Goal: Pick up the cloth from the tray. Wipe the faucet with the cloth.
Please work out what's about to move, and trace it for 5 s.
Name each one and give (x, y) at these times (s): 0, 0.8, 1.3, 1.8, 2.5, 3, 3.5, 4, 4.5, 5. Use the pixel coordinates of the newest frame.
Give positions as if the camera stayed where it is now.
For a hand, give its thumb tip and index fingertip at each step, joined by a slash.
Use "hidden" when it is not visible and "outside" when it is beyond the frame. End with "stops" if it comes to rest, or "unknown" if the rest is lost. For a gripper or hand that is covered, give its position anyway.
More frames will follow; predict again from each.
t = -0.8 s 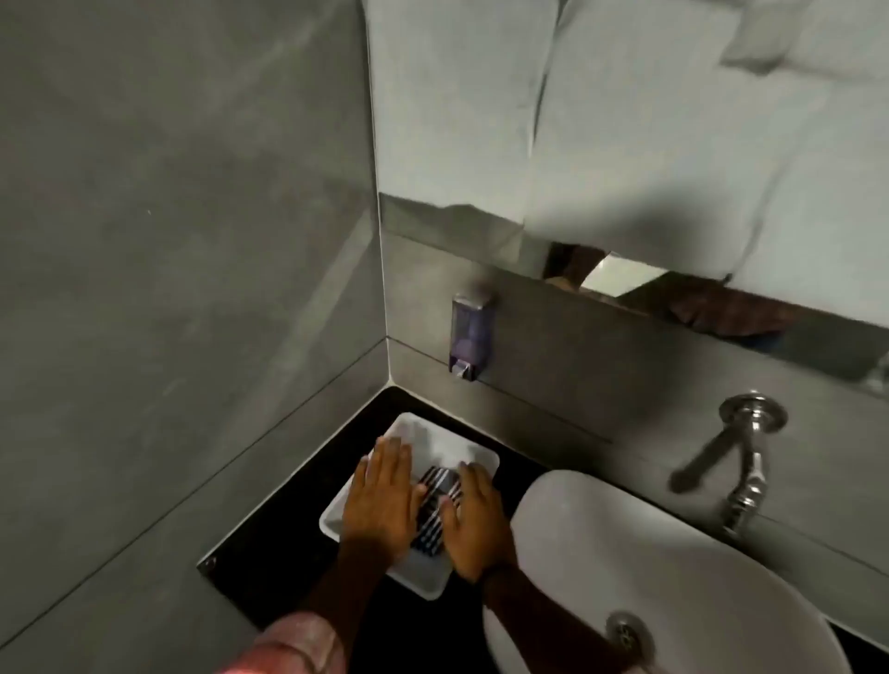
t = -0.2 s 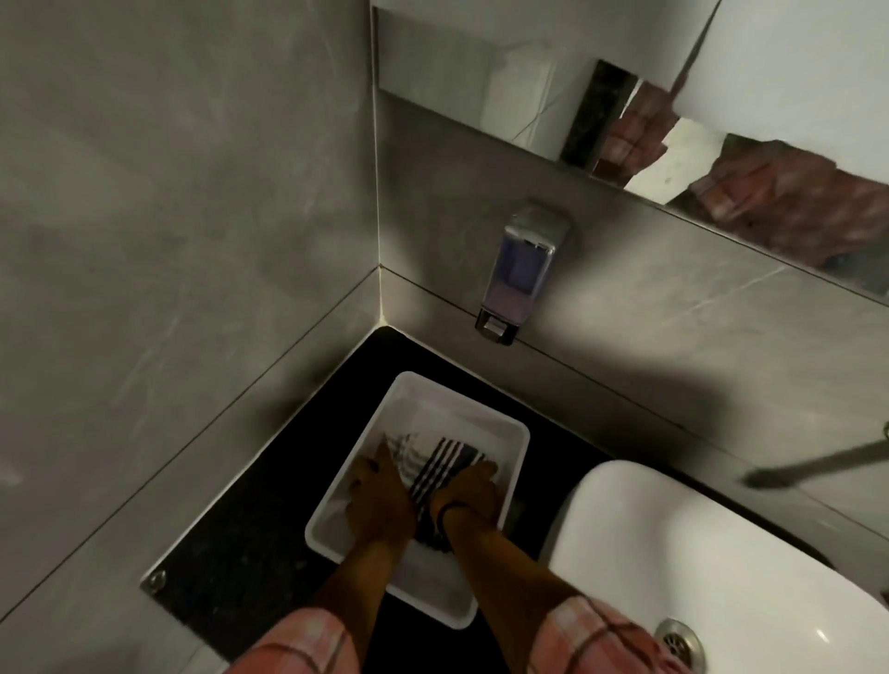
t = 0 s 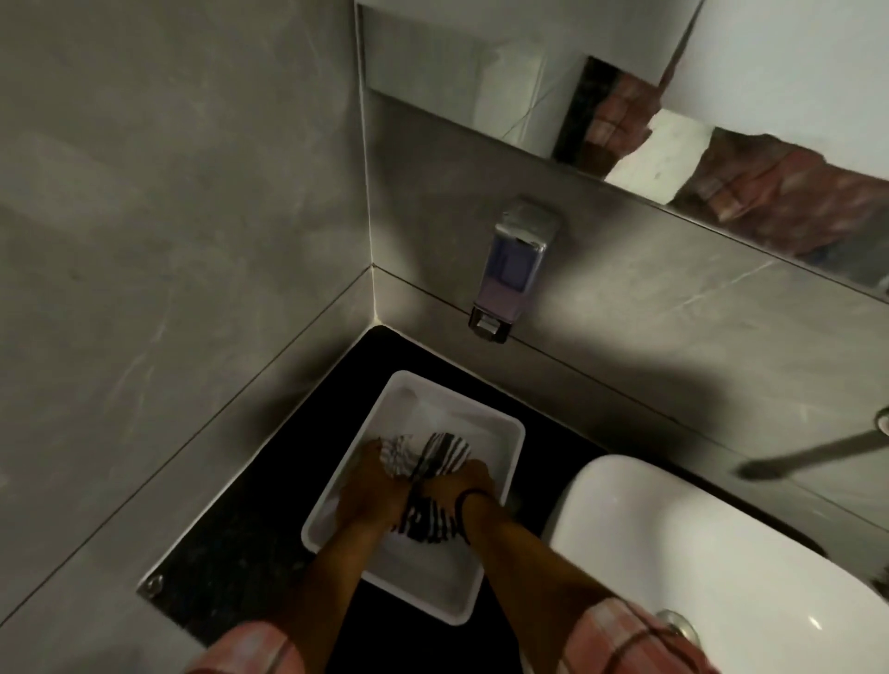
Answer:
black and white checked cloth: (426, 481) outside outside outside (870, 456) outside outside outside outside outside
left hand: (409, 468)/(396, 447) (633, 573)/(579, 481) (615, 543)/(557, 470) (601, 532)/(557, 468) (602, 533)/(561, 466) (612, 540)/(562, 473) (623, 543)/(561, 473) (634, 546)/(552, 468) (607, 536)/(562, 470) (615, 537)/(562, 469)
right hand: (423, 485)/(443, 483) outside outside outside outside/(872, 425) outside (845, 454)/(825, 419) outside outside outside

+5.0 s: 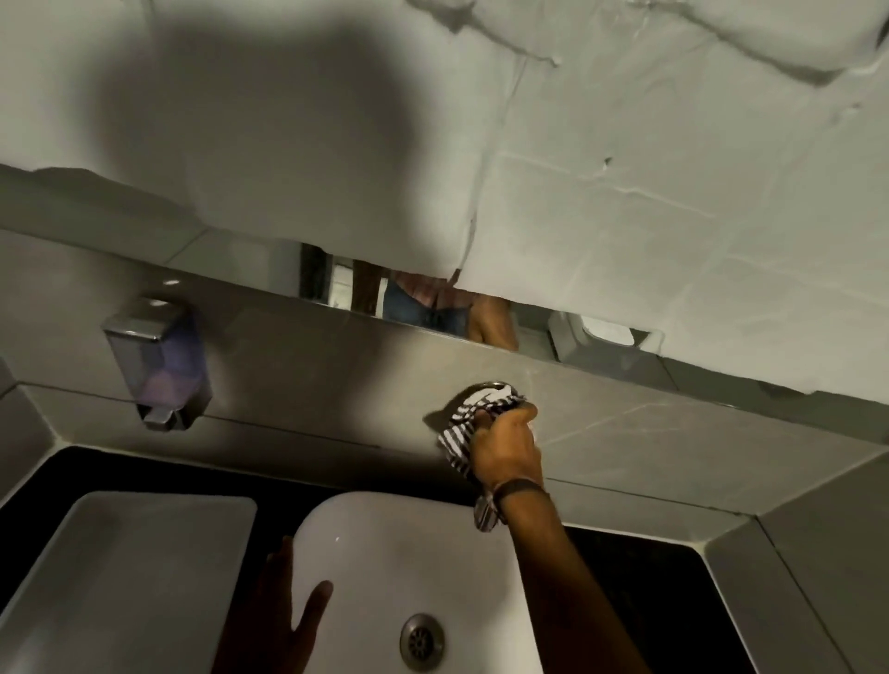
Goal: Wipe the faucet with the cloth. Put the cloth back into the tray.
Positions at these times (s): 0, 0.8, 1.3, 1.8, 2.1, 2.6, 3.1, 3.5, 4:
black and white checked cloth: (475, 421) (489, 454) (485, 485) (486, 482) (476, 420) (473, 510) outside (126, 645) (143, 612)
left hand: (325, 575)/(274, 532) (321, 580)/(277, 536) (320, 581)/(280, 537) (321, 584)/(281, 537) (319, 584)/(282, 538) (314, 581)/(279, 538) (223, 649)/(227, 630) (61, 643)/(52, 612) (88, 619)/(108, 572)
right hand: (479, 419)/(508, 416) (482, 448)/(497, 464) (485, 499)/(505, 482) (487, 488)/(508, 472) (484, 398)/(482, 429) (492, 518)/(485, 498) (357, 573)/(263, 604) (204, 617)/(242, 566) (168, 601)/(178, 590)

